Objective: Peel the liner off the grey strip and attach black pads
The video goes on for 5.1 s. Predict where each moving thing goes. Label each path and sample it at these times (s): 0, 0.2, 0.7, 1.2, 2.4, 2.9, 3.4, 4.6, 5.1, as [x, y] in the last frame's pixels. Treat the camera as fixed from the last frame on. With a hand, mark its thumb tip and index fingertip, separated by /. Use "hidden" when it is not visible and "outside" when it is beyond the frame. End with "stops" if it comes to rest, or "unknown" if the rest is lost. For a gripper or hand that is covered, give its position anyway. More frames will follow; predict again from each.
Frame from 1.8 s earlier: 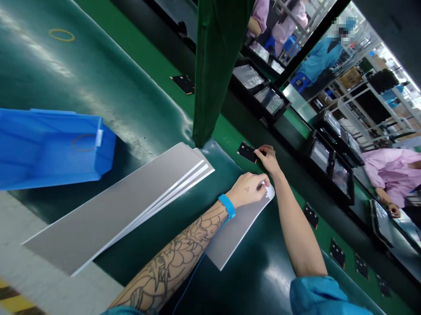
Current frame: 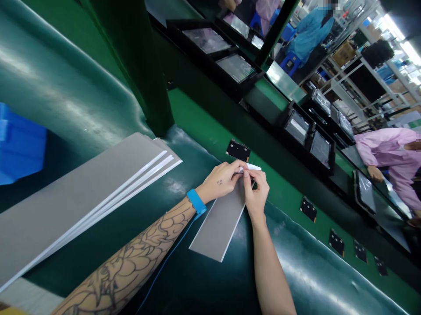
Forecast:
short grey pad strip with white liner: [222, 214] [221, 215] [221, 212] [220, 213] [222, 212] [228, 196] [226, 198] [233, 208] [232, 208]
left hand: [239, 173]/[245, 170] [239, 173]/[245, 171] [239, 173]/[245, 170] [238, 173]/[245, 171] [237, 173]/[243, 168] [229, 162]/[235, 156] [230, 163]/[236, 157] [244, 174]/[244, 169] [244, 176]/[244, 170]
right hand: [245, 174]/[242, 174] [247, 173]/[243, 175] [246, 174]/[242, 176] [247, 174]/[243, 175] [267, 164]/[263, 165] [261, 164]/[260, 167] [269, 167]/[273, 167] [254, 179]/[254, 173] [255, 182]/[252, 179]

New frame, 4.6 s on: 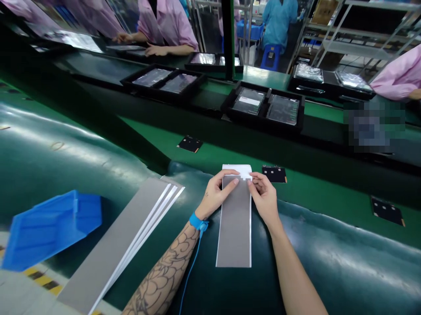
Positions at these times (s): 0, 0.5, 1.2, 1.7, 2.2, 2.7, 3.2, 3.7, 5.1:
short grey pad strip with white liner: [236, 216] [234, 217] [235, 218] [234, 216] [235, 216] [235, 217] [235, 217] [235, 217] [222, 200]
right hand: [248, 182]/[249, 176] [250, 185]/[246, 183] [250, 184]/[247, 183] [249, 184]/[248, 184] [250, 183]/[248, 181] [250, 184]/[247, 184] [250, 184]/[248, 185] [249, 184]/[248, 185] [259, 178]/[259, 179]

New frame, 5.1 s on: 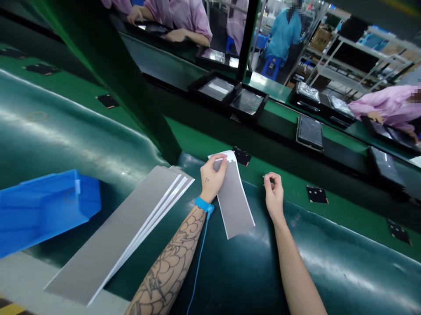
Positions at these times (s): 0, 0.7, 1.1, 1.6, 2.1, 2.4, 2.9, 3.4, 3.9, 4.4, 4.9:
short grey pad strip with white liner: [232, 194] [229, 192] [230, 194] [234, 198] [236, 198] [236, 199] [235, 199] [234, 200] [234, 200] [237, 198] [243, 198]
left hand: [226, 160]/[227, 158] [221, 157]/[223, 156] [222, 158]/[224, 157] [234, 163]/[236, 161] [235, 165]/[237, 162] [235, 165]/[237, 162] [235, 165]/[237, 163] [234, 165]/[236, 163] [235, 166]/[236, 164] [235, 167]/[236, 162] [239, 169]/[240, 163]
right hand: [267, 177]/[265, 178] [256, 156]/[257, 159] [258, 158]/[261, 160] [247, 166]/[245, 164] [244, 167]/[242, 167] [244, 167]/[242, 168] [243, 168]/[243, 169] [274, 163]/[273, 164] [271, 168]/[270, 169] [280, 163]/[280, 163] [246, 169]/[242, 165]

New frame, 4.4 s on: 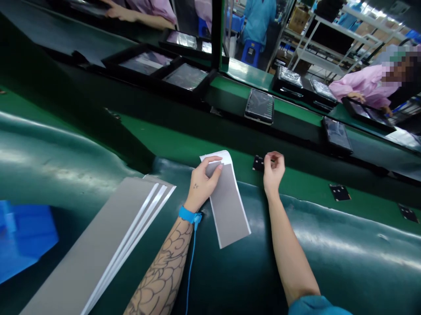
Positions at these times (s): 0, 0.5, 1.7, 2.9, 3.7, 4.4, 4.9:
right hand: [268, 156]/[268, 155] [233, 167]/[228, 163] [234, 166]/[231, 161] [232, 166]/[232, 164] [233, 166]/[229, 164] [232, 166]/[231, 166] [233, 165]/[233, 167]

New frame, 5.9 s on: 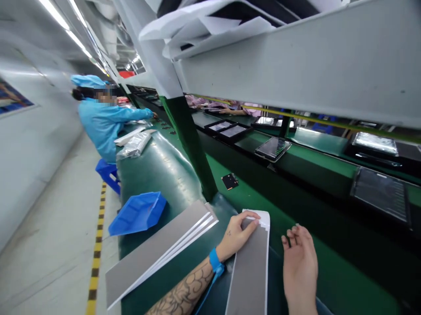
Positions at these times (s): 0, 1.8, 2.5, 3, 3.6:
short grey pad strip with white liner: [251, 267] [272, 270] [267, 262] [272, 240] [270, 235]
left hand: [257, 221]/[259, 220] [252, 218]/[252, 219] [254, 218]/[255, 213] [266, 239]/[267, 220] [283, 263]/[269, 214]
right hand: [300, 231]/[299, 231] [288, 222]/[295, 214] [296, 225]/[304, 221] [301, 230]/[313, 224] [290, 223]/[301, 217]

